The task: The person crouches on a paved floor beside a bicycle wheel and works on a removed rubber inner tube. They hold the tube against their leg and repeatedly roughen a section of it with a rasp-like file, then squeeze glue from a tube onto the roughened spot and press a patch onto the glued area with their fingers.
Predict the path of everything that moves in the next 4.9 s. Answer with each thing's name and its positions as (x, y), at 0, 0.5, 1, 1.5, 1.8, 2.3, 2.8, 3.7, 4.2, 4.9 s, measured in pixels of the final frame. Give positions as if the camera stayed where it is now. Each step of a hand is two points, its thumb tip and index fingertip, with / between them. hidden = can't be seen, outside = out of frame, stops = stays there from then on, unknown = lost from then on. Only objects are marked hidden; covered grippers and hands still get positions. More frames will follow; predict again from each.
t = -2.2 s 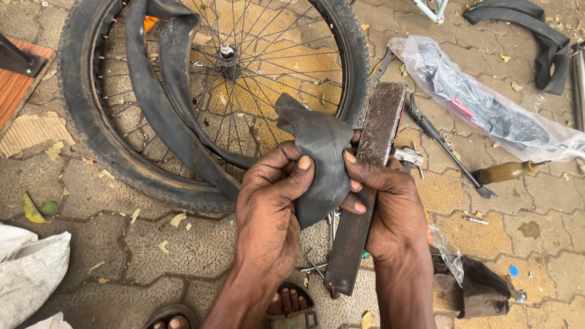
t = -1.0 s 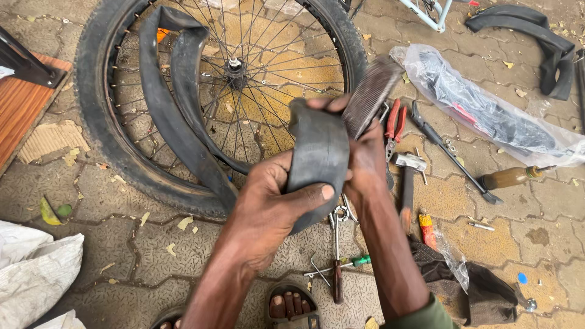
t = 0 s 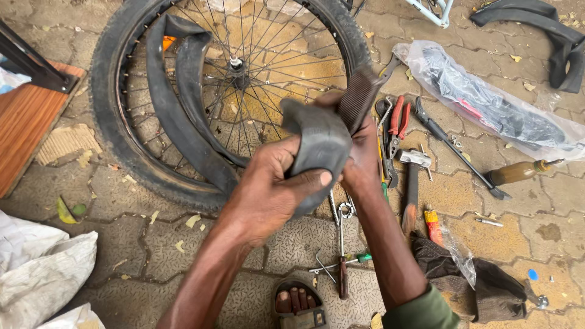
black rubber inner tube piece: (320, 146) (311, 129) (300, 144) (299, 145) (307, 138) (304, 140) (300, 144) (300, 145) (304, 139) (311, 145)
flat metal rasp file: (355, 111) (328, 152) (369, 174) (324, 157) (352, 134) (335, 155) (326, 164) (328, 159) (328, 161) (326, 122)
left hand: (325, 182)/(333, 158) (301, 129)/(313, 105) (306, 151)/(310, 129) (307, 160)/(322, 154) (305, 151)/(312, 128) (308, 151)/(319, 129) (308, 154)/(321, 135) (307, 166)/(324, 156) (305, 164)/(319, 134) (313, 168)/(328, 137)
right hand: (312, 132)/(320, 103) (305, 148)/(306, 137) (374, 169)/(372, 153) (325, 175)/(337, 136) (342, 149)/(354, 112) (334, 173)/(335, 132) (325, 170)/(334, 135) (327, 174)/(334, 138) (322, 172)/(332, 138) (330, 132)/(335, 102)

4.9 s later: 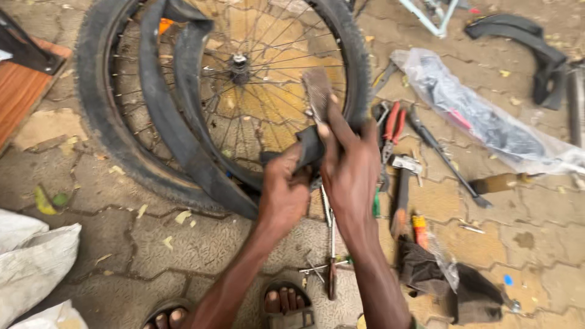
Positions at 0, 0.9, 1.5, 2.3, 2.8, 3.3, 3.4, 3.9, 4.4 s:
black rubber inner tube piece: (309, 146) (306, 153) (312, 153) (302, 151) (312, 157) (297, 149) (306, 146) stops
flat metal rasp file: (325, 123) (318, 131) (323, 118) (315, 135) (326, 128) (308, 125) (327, 119) (336, 130) (335, 145)
left hand: (309, 169)/(326, 138) (301, 178)/(317, 142) (301, 171)/(318, 141) (307, 166)/(318, 142) (310, 177)/(324, 148) (306, 167)/(319, 140) (302, 162)/(312, 135) (303, 168)/(314, 139) (303, 169)/(315, 142)
right hand: (329, 134)/(336, 104) (321, 145)/(329, 119) (333, 134)/(342, 106) (321, 156)/(326, 132) (328, 138)/(334, 109) (319, 138)/(323, 108) (332, 141)/(340, 109) (336, 144)/(347, 114) (340, 157)/(349, 143)

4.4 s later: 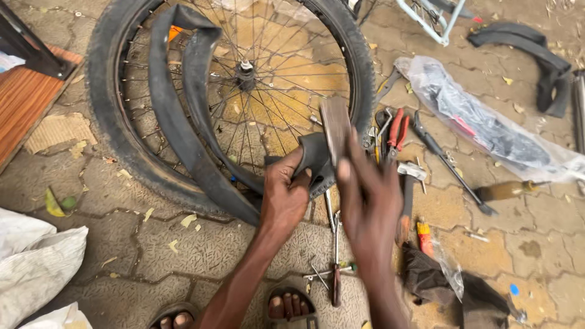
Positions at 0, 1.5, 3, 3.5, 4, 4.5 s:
black rubber inner tube piece: (314, 154) (309, 153) (302, 150) (305, 147) (303, 149) (312, 160)
flat metal rasp file: (340, 151) (336, 117) (328, 170) (327, 181) (326, 177) (328, 156)
left hand: (307, 175)/(320, 147) (307, 168)/(319, 149) (308, 165)/(325, 153) (309, 180)/(330, 149) (303, 181)/(328, 138) (306, 183)/(324, 147)
right hand: (345, 162)/(354, 149) (344, 142)/(357, 108) (327, 185)/(337, 151) (335, 179)/(349, 145) (330, 180)/(343, 151) (328, 168)/(341, 138)

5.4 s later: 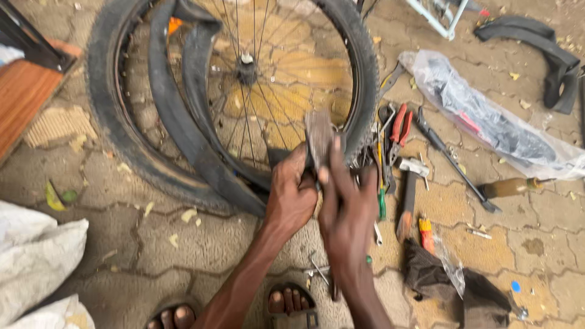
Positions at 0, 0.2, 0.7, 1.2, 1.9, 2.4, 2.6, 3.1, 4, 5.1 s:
black rubber inner tube piece: (309, 159) (321, 151) (312, 143) (299, 152) (313, 148) (314, 148) (312, 161) (318, 159) (305, 143) (278, 146)
flat metal rasp file: (324, 163) (333, 114) (331, 107) (334, 166) (339, 115) (336, 140) (327, 154) (329, 135) (375, 196) (330, 244)
left hand: (306, 173)/(324, 141) (308, 176)/(330, 143) (305, 165)/(321, 133) (312, 172)/(316, 145) (292, 173)/(315, 137) (289, 173)/(312, 141) (296, 183)/(315, 154) (299, 188)/(319, 155) (297, 170)/(299, 120) (291, 172)/(286, 129)
right hand: (323, 168)/(335, 137) (338, 133)/(350, 105) (337, 121)/(346, 94) (344, 159)/(345, 127) (342, 126)/(355, 92) (341, 154)/(348, 124) (330, 165)/(339, 136) (333, 147)/(341, 117) (382, 183)/(387, 161) (421, 237)/(431, 232)

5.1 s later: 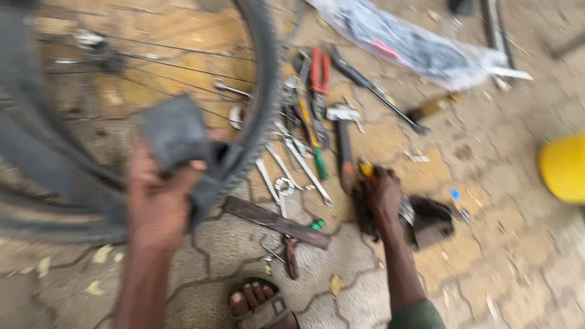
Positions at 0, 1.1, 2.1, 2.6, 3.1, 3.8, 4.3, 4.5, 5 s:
black rubber inner tube piece: (178, 142) (202, 139) (187, 141) (177, 139) (228, 145) stops
red and yellow glue tube: (367, 172) (259, 180) (256, 166) (274, 169) (269, 135) (253, 140) (254, 139) (251, 139) (249, 143)
left hand: (206, 166)/(180, 119) (236, 157)/(208, 119) (221, 149)/(188, 121) (213, 148)/(182, 120) (256, 165)/(232, 121) (259, 163)/(231, 124) (260, 164)/(233, 126) stops
right hand: (370, 174)/(378, 167) (272, 188)/(263, 156) (300, 171)/(292, 161) (294, 171)/(291, 163) (306, 132)/(308, 118) (296, 129)/(297, 117) (297, 125)/(297, 115) (298, 123)/(297, 113) (309, 123)/(293, 120)

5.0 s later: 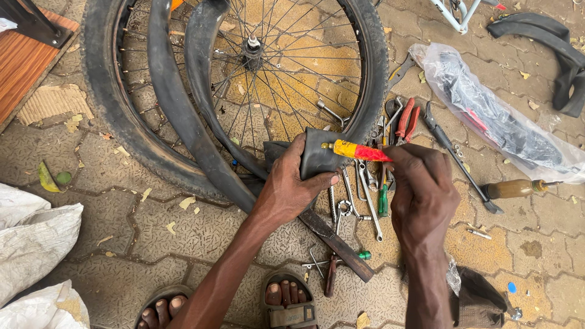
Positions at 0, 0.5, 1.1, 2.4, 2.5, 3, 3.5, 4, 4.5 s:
black rubber inner tube piece: (319, 155) (312, 150) (288, 139) (277, 140) (273, 137) (278, 134) (284, 133) (306, 145) (295, 145)
red and yellow glue tube: (360, 152) (393, 166) (339, 179) (315, 192) (319, 190) (381, 188) (408, 202) stops
dark brown cloth: (475, 296) (475, 296) (475, 296) (475, 296) (475, 296) (475, 296) (461, 270) stops
small clear plastic wrapper: (452, 276) (452, 276) (452, 276) (452, 276) (452, 276) (452, 276) (503, 281) (495, 280) (495, 280)
left hand: (337, 178)/(328, 140) (331, 172)/(319, 135) (313, 148)/(297, 123) (296, 157)/(289, 126) (293, 155)/(286, 124) (300, 157)/(288, 115) (295, 158)/(296, 117) (301, 172)/(316, 124) (287, 175)/(313, 136)
right hand: (398, 157)/(387, 150) (415, 177)/(414, 168) (347, 195)/(350, 183) (306, 207)/(309, 190) (294, 216)/(324, 183) (366, 209)/(373, 195) (498, 281)/(508, 287) (514, 275)/(529, 286) (511, 275)/(523, 284)

